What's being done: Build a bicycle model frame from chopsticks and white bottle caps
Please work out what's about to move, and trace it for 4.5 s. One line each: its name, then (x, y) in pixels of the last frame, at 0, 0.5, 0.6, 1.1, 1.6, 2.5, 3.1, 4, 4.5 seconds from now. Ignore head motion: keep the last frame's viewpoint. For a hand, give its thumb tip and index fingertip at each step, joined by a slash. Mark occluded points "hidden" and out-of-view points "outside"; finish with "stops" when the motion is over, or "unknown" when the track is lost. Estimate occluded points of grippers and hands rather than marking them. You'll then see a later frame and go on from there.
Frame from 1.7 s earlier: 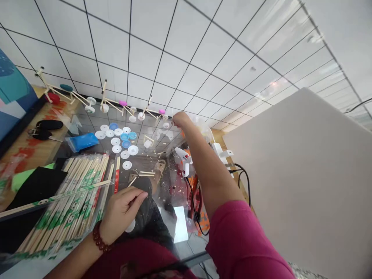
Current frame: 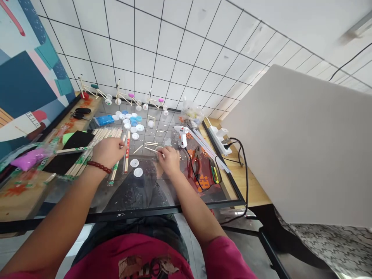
chopstick pair with red-printed wrapper: (127, 151) (123, 148) (124, 147) (132, 149) (156, 160) (166, 163) (162, 164) (161, 150) (154, 158)
chopstick pair in green-printed wrapper: (69, 151) (69, 151) (69, 151) (69, 151) (69, 151) (69, 151) (69, 151) (69, 151) (42, 146)
left hand: (126, 147)/(122, 150) (126, 154)/(121, 159) (125, 154)/(120, 158) (137, 148)/(133, 153) (161, 166)/(157, 172) (165, 171)/(161, 177) (164, 171)/(159, 180) (158, 161)/(155, 171) (35, 152)/(30, 155)
right hand: (158, 153)/(157, 154) (159, 152)/(156, 151) (159, 153)/(156, 152) (152, 150)/(150, 149) (167, 142)/(162, 148) (181, 145)/(165, 147) (177, 146)/(165, 157) (160, 155)/(146, 160) (143, 165)/(138, 166)

